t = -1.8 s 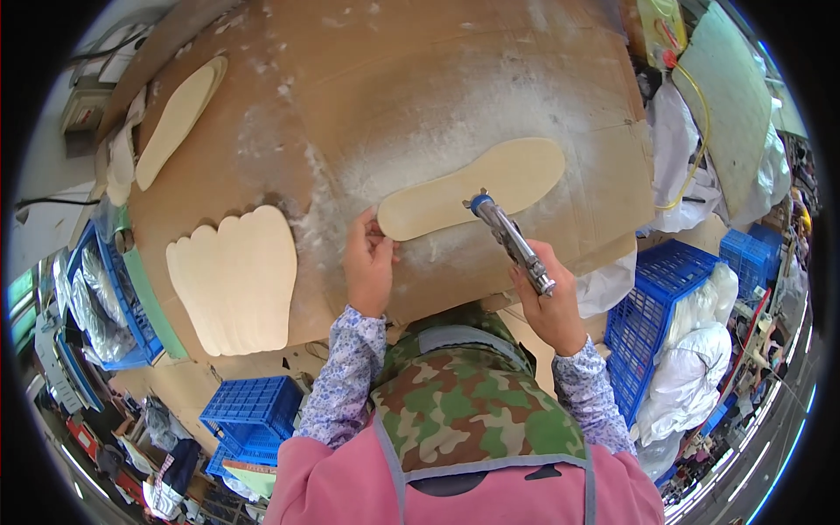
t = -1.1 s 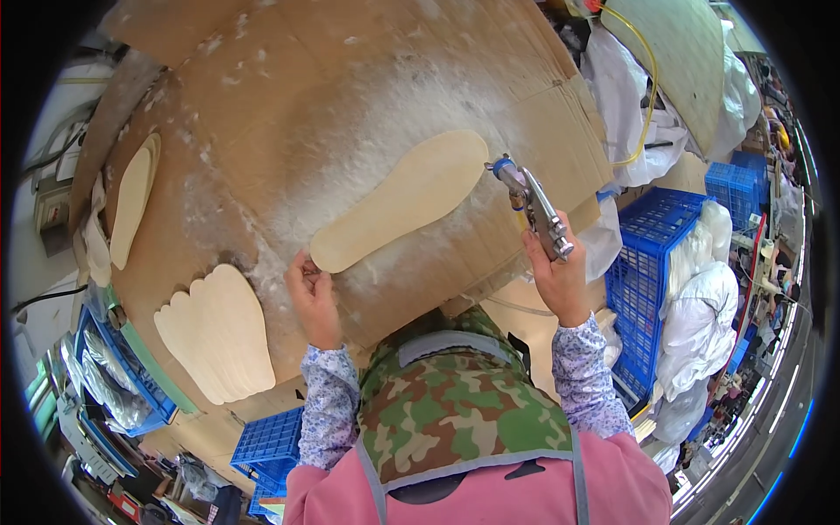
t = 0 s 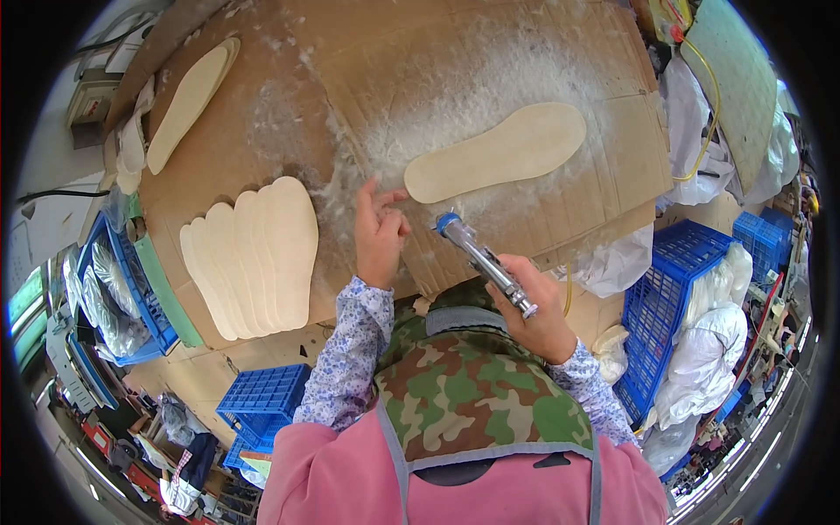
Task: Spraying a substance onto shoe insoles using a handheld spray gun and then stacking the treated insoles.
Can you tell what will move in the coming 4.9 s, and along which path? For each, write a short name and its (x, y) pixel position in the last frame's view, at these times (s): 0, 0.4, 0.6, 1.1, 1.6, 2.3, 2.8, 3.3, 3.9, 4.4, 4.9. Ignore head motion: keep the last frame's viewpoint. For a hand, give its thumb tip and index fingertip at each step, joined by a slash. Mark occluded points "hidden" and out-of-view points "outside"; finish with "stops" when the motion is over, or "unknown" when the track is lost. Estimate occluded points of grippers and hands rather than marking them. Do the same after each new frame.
metal spray gun with blue nozzle: (487, 264) (584, 212) (614, 201) (593, 218) (518, 215) (546, 218) (601, 241) (557, 253) (539, 212) (620, 175) (605, 213)
single cream insole: (496, 155) (496, 155) (495, 154) (313, 248) (324, 249) stops
single cream insole: hidden hidden hidden hidden hidden (186, 109) (455, 109) (508, 156) stops
left hand: (394, 214)/(378, 177) (399, 194)/(387, 174) (404, 190)/(398, 168) (289, 341)/(271, 317) (253, 301)/(238, 290) (148, 150)/(138, 149) (320, 156)/(314, 118) (411, 217)/(387, 183) (420, 216)/(413, 185) unknown
right hand: (503, 296)/(500, 262) (574, 240)/(581, 219) (598, 228)/(606, 209) (585, 241)/(589, 210) (532, 237)/(525, 217) (551, 253)/(556, 227) (584, 268)/(588, 244) (554, 280)/(558, 248) (546, 246)/(547, 220) (603, 206)/(611, 187) (594, 241)/(602, 222)

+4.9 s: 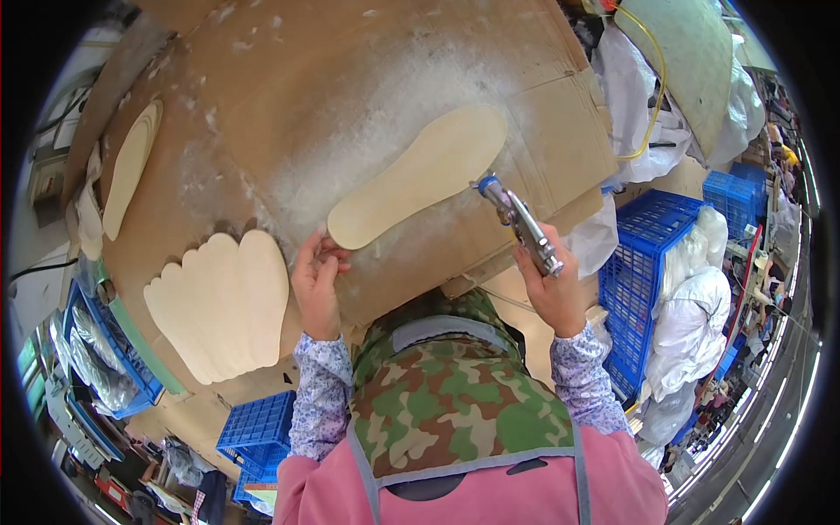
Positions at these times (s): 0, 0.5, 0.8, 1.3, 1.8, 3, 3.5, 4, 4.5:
metal spray gun with blue nozzle: (520, 224) (426, 291) (412, 297) (529, 203) (468, 273) (554, 125) stops
single cream insole: (262, 298) (262, 298) (262, 298) (262, 298) (262, 298) (262, 298) (265, 287) (247, 290) (241, 300)
single cream insole: (420, 177) (420, 177) (420, 177) (420, 177) (418, 173) (286, 302) (293, 291) (274, 290) (264, 305)
left hand: (330, 257)/(323, 228) (334, 260)/(316, 224) (334, 261)/(316, 226) (334, 244)/(320, 221) (331, 240)/(318, 218) (281, 360)/(266, 346) (285, 355)/(269, 342) (293, 357)/(272, 350) (293, 385)/(282, 371)
right hand: (522, 250)/(528, 228) (454, 310)/(449, 285) (446, 315)/(436, 287) (525, 231)/(531, 208) (484, 286)/(482, 264) (286, 219)/(274, 213) (265, 212)/(267, 205) (229, 224)/(234, 222) (275, 299)/(266, 292)

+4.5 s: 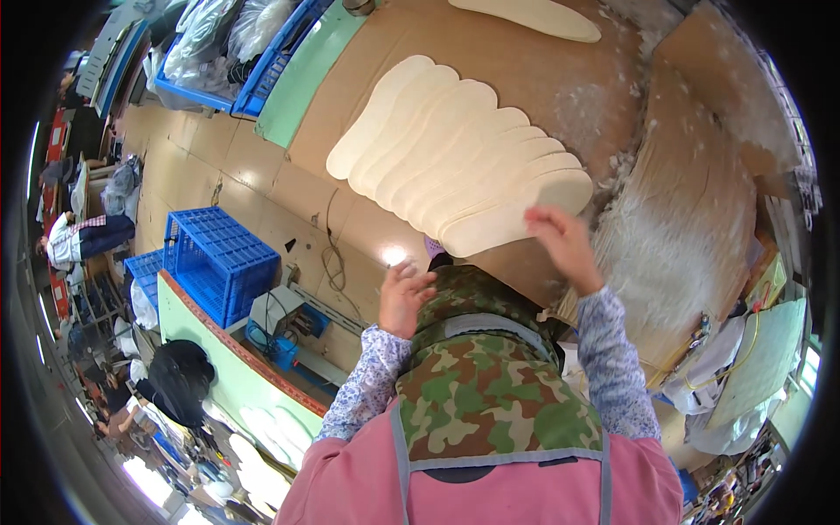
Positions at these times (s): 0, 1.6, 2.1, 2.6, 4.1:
single cream insole: (517, 214) (533, 173) (405, 270) (353, 422) outside
fanned batch of cream insoles: (449, 157) (451, 145) (320, 284) (357, 454) outside
left hand: (413, 276)/(405, 254) (383, 161)/(361, 146) (290, 342)/(268, 325) (393, 494)/(380, 493) outside
right hand: (539, 225)/(533, 213) (517, 207)/(496, 193) (420, 285)/(413, 282) (390, 418)/(377, 414) outside

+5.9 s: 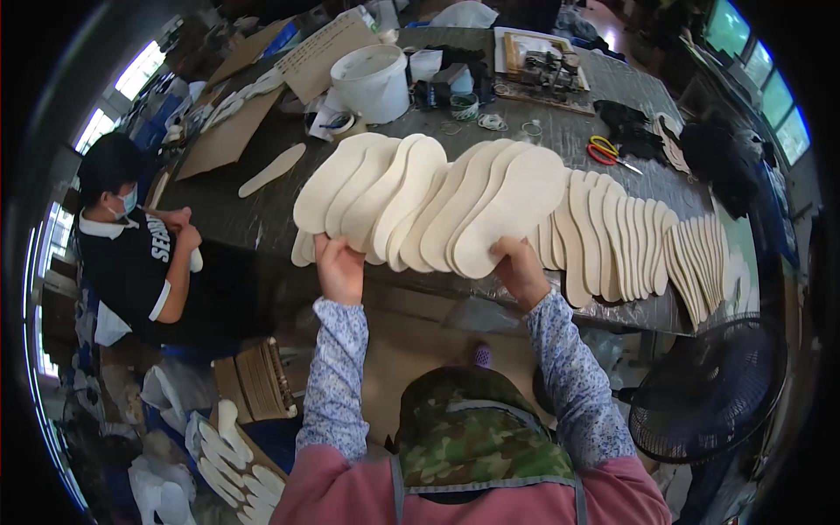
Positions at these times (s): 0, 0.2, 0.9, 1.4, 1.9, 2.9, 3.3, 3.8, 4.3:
single cream insole: (509, 210) (475, 177) (438, 203) (440, 209) (440, 209) (440, 209) (440, 209) (440, 209) hidden
fanned batch of cream insoles: (427, 205) (401, 180) (385, 199) (394, 202) stops
small white wad of glue residue: hidden hidden hidden (288, 282) (336, 281) (344, 275) (365, 286) (455, 271) (619, 486)
left hand: (345, 242)/(328, 209) (334, 211)/(316, 183) (312, 251)/(317, 236) (290, 289)/(289, 281) (335, 293)/(335, 284) (338, 284)/(344, 277) (358, 297)/(366, 289) (440, 291)/(454, 272) (603, 485)/(617, 483)
right hand: (494, 255)/(485, 233) (460, 207)/(453, 192) (428, 231)/(426, 233) (469, 161)/(470, 160) (489, 163)/(495, 165) (494, 162)/(495, 168) (472, 171)/(477, 177) (482, 268)/(483, 276) (606, 489)/(610, 491)

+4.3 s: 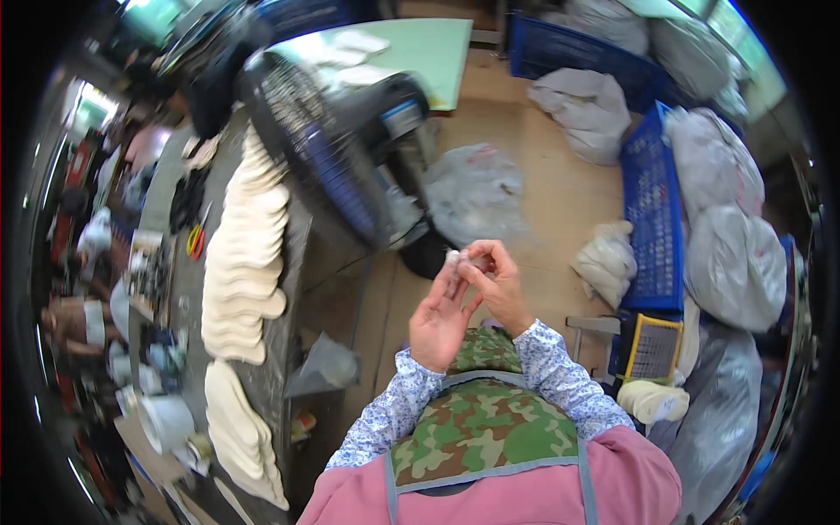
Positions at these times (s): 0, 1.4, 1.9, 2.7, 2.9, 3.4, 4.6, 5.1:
small white wad of glue residue: (453, 257) (586, 35) outside outside outside hidden outside outside
left hand: (436, 292)/(454, 255) (599, 41)/(581, 41) outside outside outside outside outside outside
right hand: (464, 268)/(472, 257) (606, 51)/(606, 47) outside outside outside outside outside outside

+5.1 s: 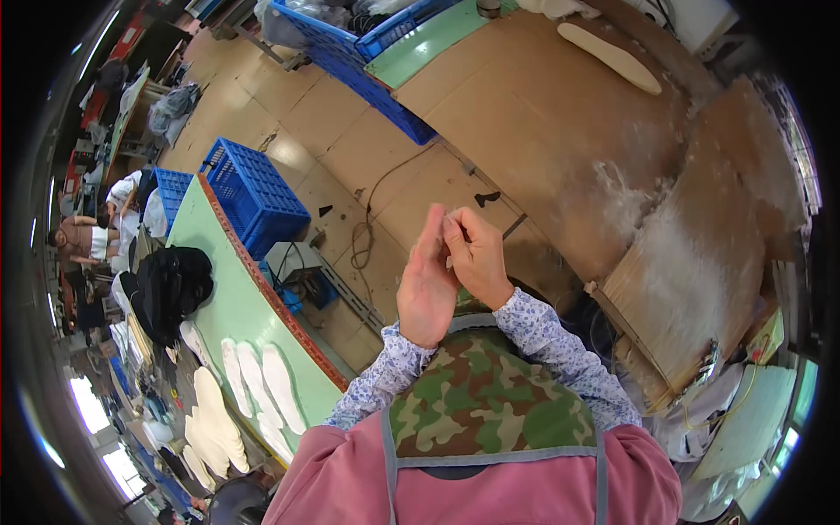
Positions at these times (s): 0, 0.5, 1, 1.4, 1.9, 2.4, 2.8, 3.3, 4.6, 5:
neat stack of cream insoles: (610, 58) (610, 58) (610, 58) (610, 58) (610, 58) (610, 58) (610, 58) (610, 58) (611, 62) (587, 71)
small white wad of glue residue: (449, 219) (466, 237) (532, 286) (532, 293) (562, 295) (595, 298) (623, 301) (716, 171) hidden hidden
left hand: (413, 249)/(432, 211) (457, 255)/(447, 213) (430, 261)/(436, 242) (446, 269)/(455, 253) (448, 267)/(455, 252) (467, 231)/(474, 220) (485, 158)/(499, 155) (475, 143)/(485, 140) (561, 53)/(577, 43) (505, 76)/(527, 55)
right hand: (442, 220)/(446, 229) (469, 245)/(473, 239) (534, 289)/(525, 287) (539, 296)/(534, 290) (530, 246)/(526, 245) (585, 326)/(581, 327) (621, 302)/(630, 302) (712, 171)/(717, 177) (647, 87)/(651, 97) (650, 113)/(646, 111)

